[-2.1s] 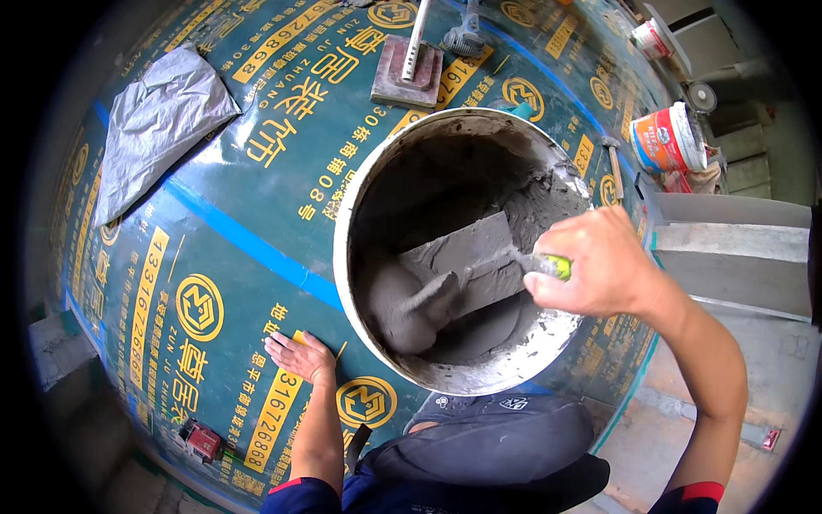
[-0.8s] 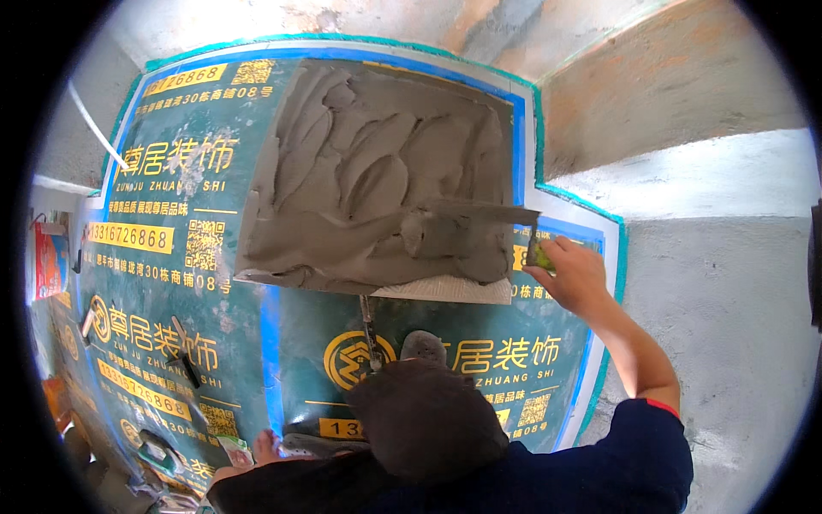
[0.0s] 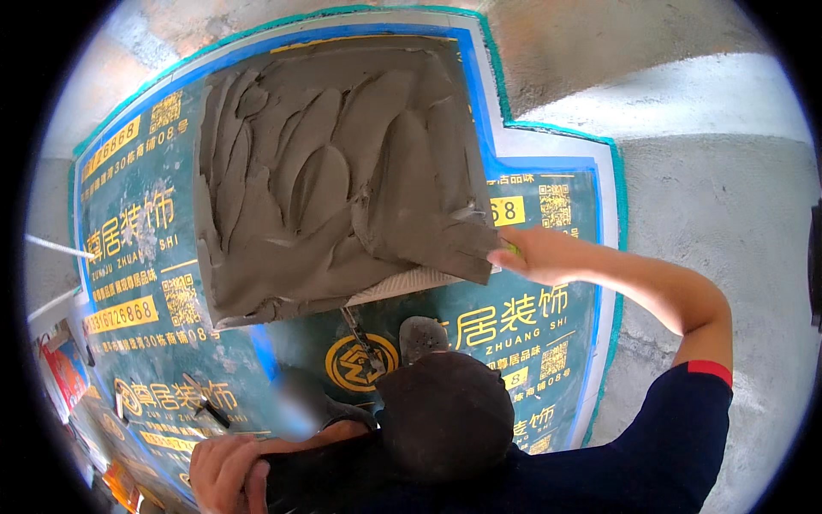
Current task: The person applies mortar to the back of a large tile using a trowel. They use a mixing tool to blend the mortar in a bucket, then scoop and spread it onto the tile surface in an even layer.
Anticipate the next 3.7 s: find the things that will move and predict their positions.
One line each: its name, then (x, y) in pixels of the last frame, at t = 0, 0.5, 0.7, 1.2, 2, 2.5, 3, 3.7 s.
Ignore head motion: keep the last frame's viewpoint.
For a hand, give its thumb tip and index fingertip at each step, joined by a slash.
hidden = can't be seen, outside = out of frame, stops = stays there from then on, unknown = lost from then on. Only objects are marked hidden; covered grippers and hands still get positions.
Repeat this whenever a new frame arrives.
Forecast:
steel trowel with lime-green handle: (456, 244) (459, 165) (487, 249) (478, 312) (429, 289) (362, 349) (297, 348) (499, 271)
left hand: (258, 469)/(248, 443) (237, 447)/(224, 422) (238, 445)/(226, 419) (255, 431)/(245, 402) (283, 461)/(265, 431) (305, 470)/(276, 437) (302, 487)/(272, 457) (279, 473)/(260, 442)
right hand: (492, 256)/(496, 229) (489, 164)/(499, 174) (521, 259)/(533, 251) (495, 368)/(503, 365) (472, 317)/(485, 309) (407, 354)/(420, 337) (346, 366)/(358, 343) (517, 310)/(516, 317)

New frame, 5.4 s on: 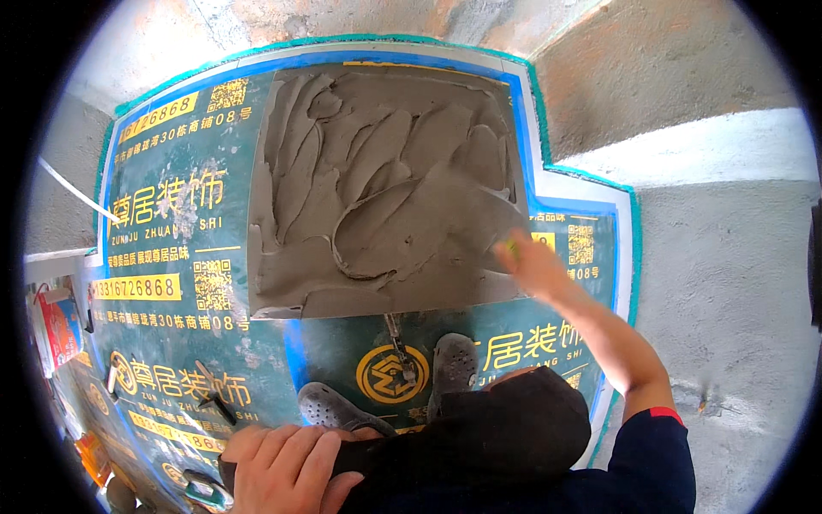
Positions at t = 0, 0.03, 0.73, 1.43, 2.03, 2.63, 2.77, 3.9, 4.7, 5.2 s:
steel trowel with lime-green handle: (482, 216) (491, 195) (375, 161) (411, 136) (365, 82) (415, 94) (474, 118) (487, 153) (493, 192) (347, 209)
left hand: (350, 474)/(338, 435) (350, 477)/(337, 438) (352, 490)/(340, 454) (340, 495)/(330, 458) (373, 511)/(360, 475) (362, 507)/(348, 469) (348, 506)/(334, 472) (344, 504)/(331, 471) outside/(326, 485) outside/(333, 496)
right hand: (497, 249)/(512, 245) (511, 232)/(527, 229) (407, 187)/(426, 178) (448, 136)/(433, 160) (379, 89)/(401, 89) (428, 98)/(444, 111) (485, 109)/(494, 134) (496, 141)/(498, 154) (509, 166)/(506, 188) (387, 229)/(404, 227)

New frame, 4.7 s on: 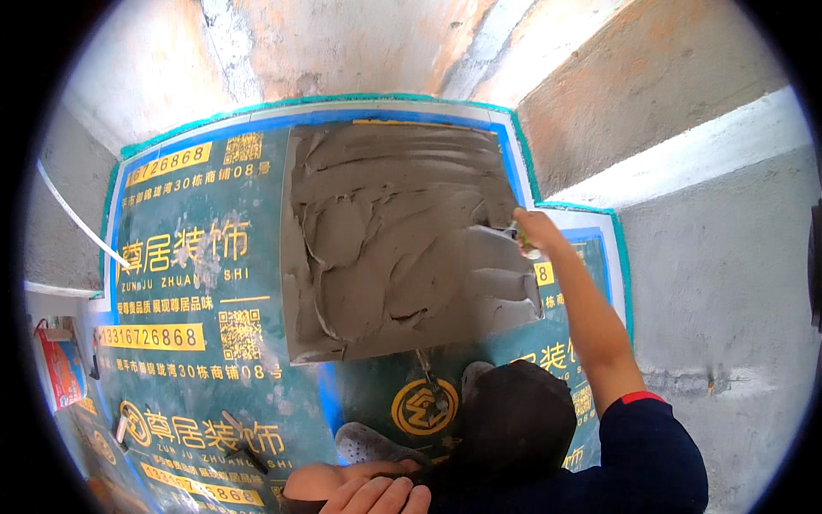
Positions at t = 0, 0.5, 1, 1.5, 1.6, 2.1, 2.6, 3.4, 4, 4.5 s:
steel trowel with lime-green handle: (498, 233) (378, 257) (410, 290) (503, 298) (497, 315) (405, 347) (531, 330) (529, 325) (467, 333) (529, 335)
left hand: outside/(423, 491) outside/(429, 501) outside/(448, 509) outside/(457, 510) outside/(455, 513) outside outside/(460, 504) (460, 513)/(453, 477) (472, 507)/(462, 471) outside/(454, 481)
right hand: (511, 208)/(509, 227) (419, 271)/(430, 270) (436, 292)/(434, 308) (519, 321)/(522, 327) (514, 329)/(510, 346) (442, 384)/(461, 374) (548, 371)/(552, 368) (539, 372)/(540, 364) (504, 374)/(509, 358) (554, 385)/(556, 373)

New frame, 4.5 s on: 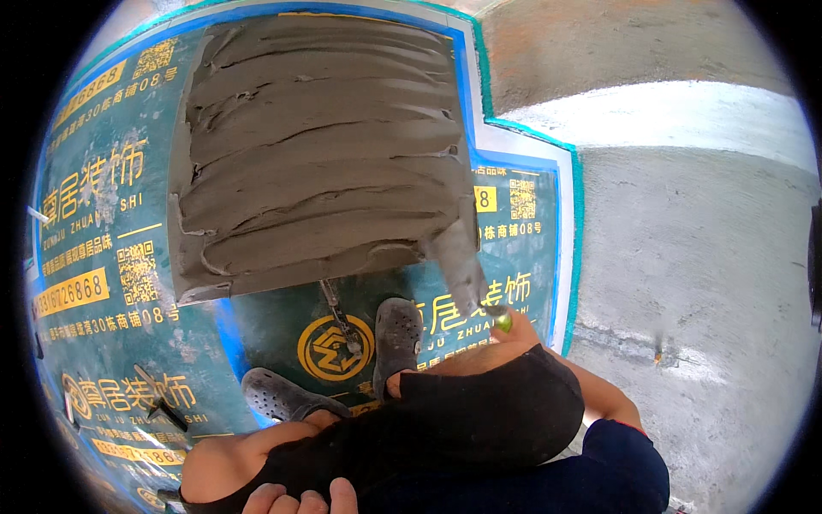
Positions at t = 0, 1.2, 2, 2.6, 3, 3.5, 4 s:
steel trowel with lime-green handle: (462, 270) (371, 310) (254, 346) hidden hidden hidden hidden
left hand: outside/(342, 484) outside/(335, 483) outside/(337, 513) outside outside (159, 293)/(174, 297) (149, 269)/(177, 279)
right hand: (488, 331)/(491, 318) (432, 339)/(423, 313) (340, 354)/(328, 327) unknown

